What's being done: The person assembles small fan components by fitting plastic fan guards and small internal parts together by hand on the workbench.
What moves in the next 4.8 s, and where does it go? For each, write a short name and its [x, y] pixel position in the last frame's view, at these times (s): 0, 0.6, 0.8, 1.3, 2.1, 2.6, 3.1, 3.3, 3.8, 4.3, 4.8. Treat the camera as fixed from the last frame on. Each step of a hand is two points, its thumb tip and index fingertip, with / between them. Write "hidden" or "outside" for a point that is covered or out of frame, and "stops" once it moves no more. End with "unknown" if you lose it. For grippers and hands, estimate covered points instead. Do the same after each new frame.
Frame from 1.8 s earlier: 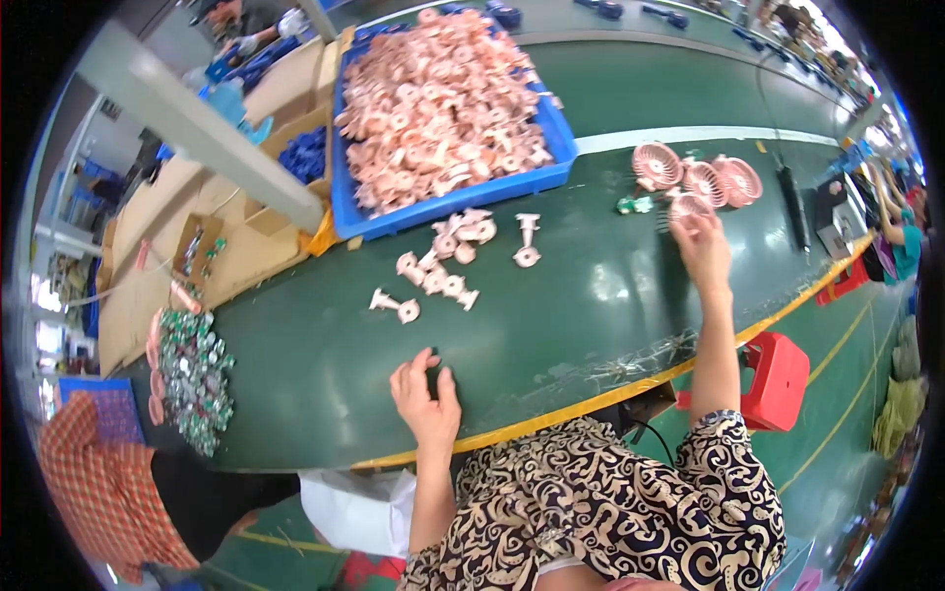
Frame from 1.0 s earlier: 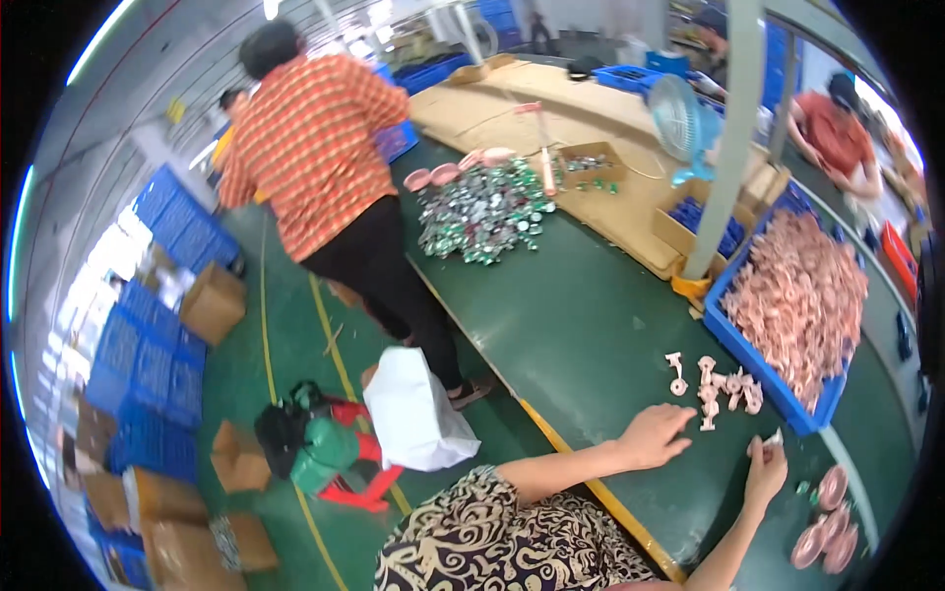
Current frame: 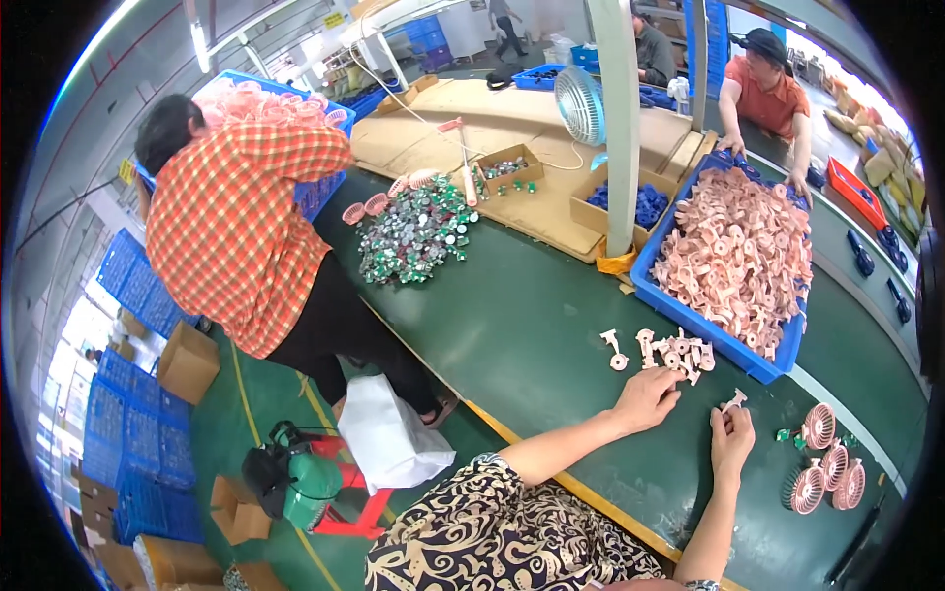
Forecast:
left hand: [675, 395]/[679, 379] [434, 328]/[422, 316] [409, 316]/[388, 311] [375, 275]/[358, 285] [402, 266]/[378, 274] [406, 278]/[386, 284] [423, 290]/[399, 290] [425, 291]/[400, 291] [425, 291]/[402, 289] stops
right hand: [717, 414]/[723, 411] [720, 414]/[726, 412] [724, 411]/[729, 411] [733, 418]/[735, 432] [730, 414]/[731, 431] [724, 410]/[726, 414] stops

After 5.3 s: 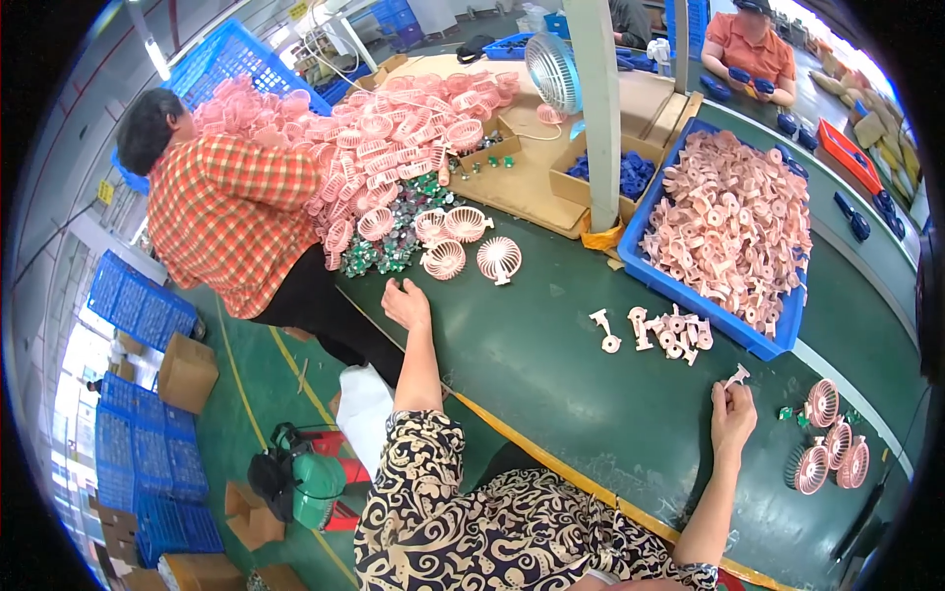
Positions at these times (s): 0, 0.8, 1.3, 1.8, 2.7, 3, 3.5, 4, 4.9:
left hand: [407, 280]/[392, 279] [405, 279]/[393, 278] [394, 280]/[379, 273] [397, 283]/[385, 277] [406, 287]/[397, 282] [418, 284]/[410, 279] stops

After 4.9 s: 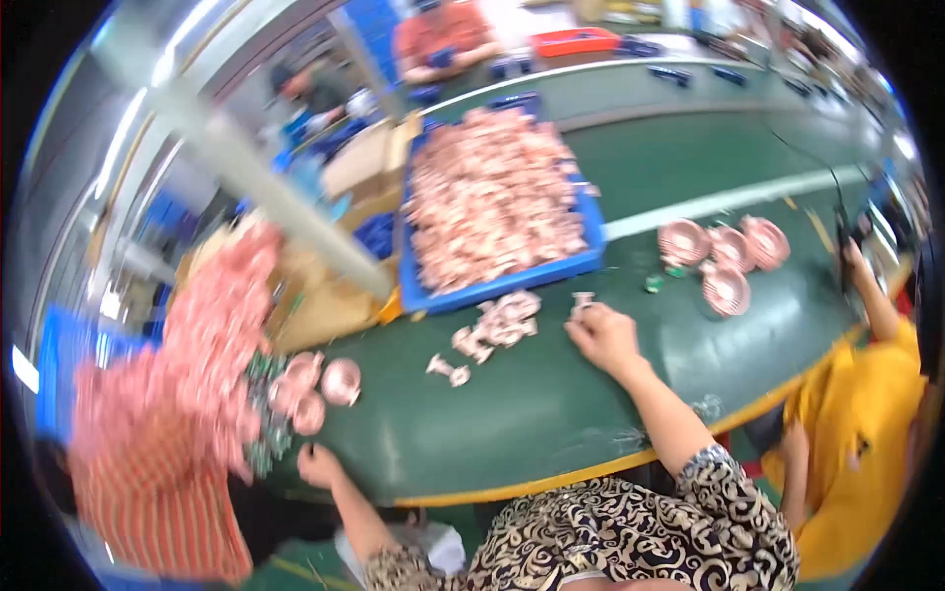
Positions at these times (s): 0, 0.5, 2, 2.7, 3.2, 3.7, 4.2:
left hand: [318, 445]/[311, 443] [360, 452]/[329, 453] [464, 415]/[466, 408] [645, 413]/[648, 380] [650, 427]/[655, 387] [642, 415]/[654, 395] [639, 409]/[652, 388]
right hand: [573, 326]/[583, 325] [552, 329]/[564, 328] [572, 327]/[583, 329] stops

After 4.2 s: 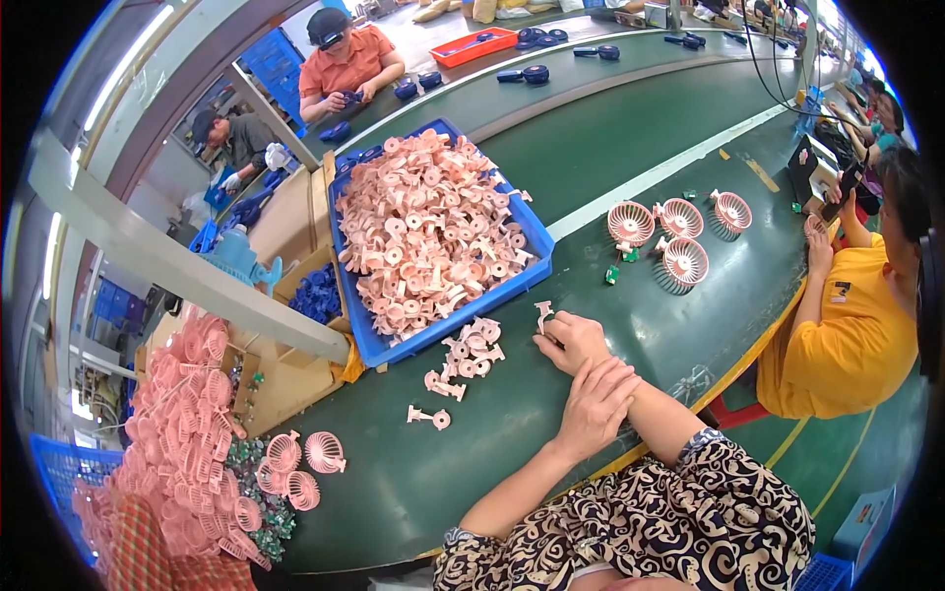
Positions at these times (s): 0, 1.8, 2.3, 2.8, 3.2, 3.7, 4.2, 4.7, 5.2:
small pink T-shaped bracket: [543, 316] [547, 315] [548, 312] [553, 309] [559, 299] [568, 294] [568, 297] [552, 311] [547, 317]
left hand: [628, 400]/[636, 377] [636, 402]/[642, 377] [639, 397]/[642, 374] [640, 389]/[643, 373] [642, 377]/[644, 370] [644, 372]/[646, 369] [647, 377]/[648, 372] [634, 389]/[640, 375] [631, 392]/[638, 379]
right hand: [537, 340]/[546, 335] [542, 339]/[551, 335] [543, 333]/[554, 330] [547, 327]/[555, 326] [555, 318]/[564, 317] [564, 313]/[577, 315] [563, 316]/[577, 317] [545, 335]/[556, 331] [541, 343]/[550, 337]

